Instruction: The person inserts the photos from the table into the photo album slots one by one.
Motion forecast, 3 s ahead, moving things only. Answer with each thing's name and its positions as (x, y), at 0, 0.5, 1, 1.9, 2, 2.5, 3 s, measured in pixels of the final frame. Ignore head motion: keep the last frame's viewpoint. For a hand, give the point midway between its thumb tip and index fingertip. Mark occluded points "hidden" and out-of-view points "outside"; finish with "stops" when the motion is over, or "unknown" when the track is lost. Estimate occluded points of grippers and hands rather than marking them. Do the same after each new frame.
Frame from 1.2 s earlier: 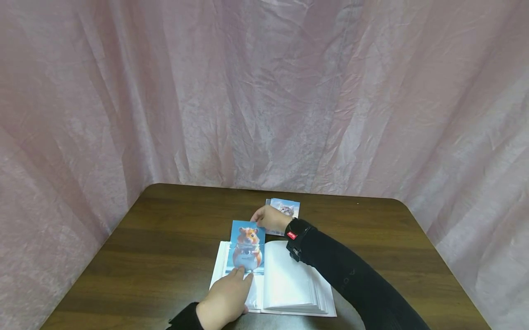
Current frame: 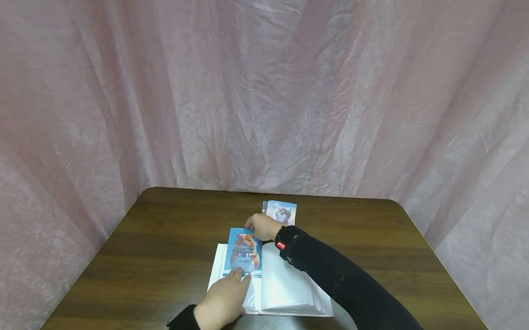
blue hamster photo: (243, 253) (243, 255) (241, 266) (240, 273) stops
left hand: (245, 295) (245, 295) (247, 293) (247, 293) (247, 294) (250, 297) (257, 298)
right hand: (249, 231) (247, 233) (244, 238) (243, 245) (243, 245) (252, 236) (276, 216)

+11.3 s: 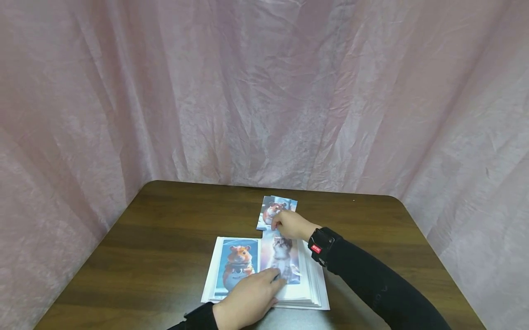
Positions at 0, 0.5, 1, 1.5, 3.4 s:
pastel gray kitten photo: (280, 257) (281, 264) (280, 268) (281, 267) hidden
left hand: (279, 290) (280, 291) (280, 292) (281, 290) (231, 272)
right hand: (273, 227) (272, 233) (272, 237) (274, 235) (296, 206)

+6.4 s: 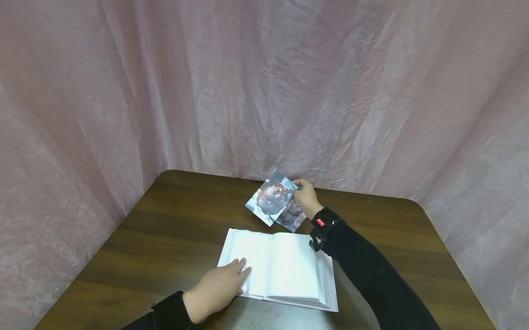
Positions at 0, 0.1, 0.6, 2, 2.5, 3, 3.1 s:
gray-blue photo of a reddish animal: (272, 198) (268, 198) (261, 202) (262, 211) (260, 213) (258, 219) (256, 220)
right hand: (290, 188) (287, 190) (280, 194) (277, 198) (274, 198) (269, 201) (267, 203)

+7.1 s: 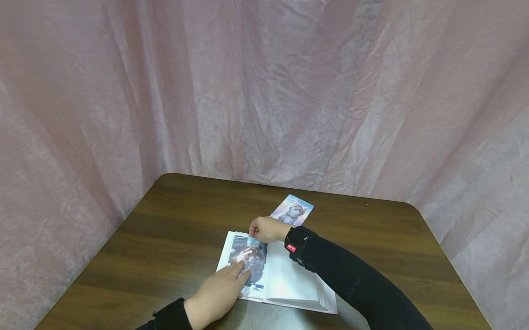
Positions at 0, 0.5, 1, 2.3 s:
right hand: (253, 237) (260, 224) (289, 207) (303, 199)

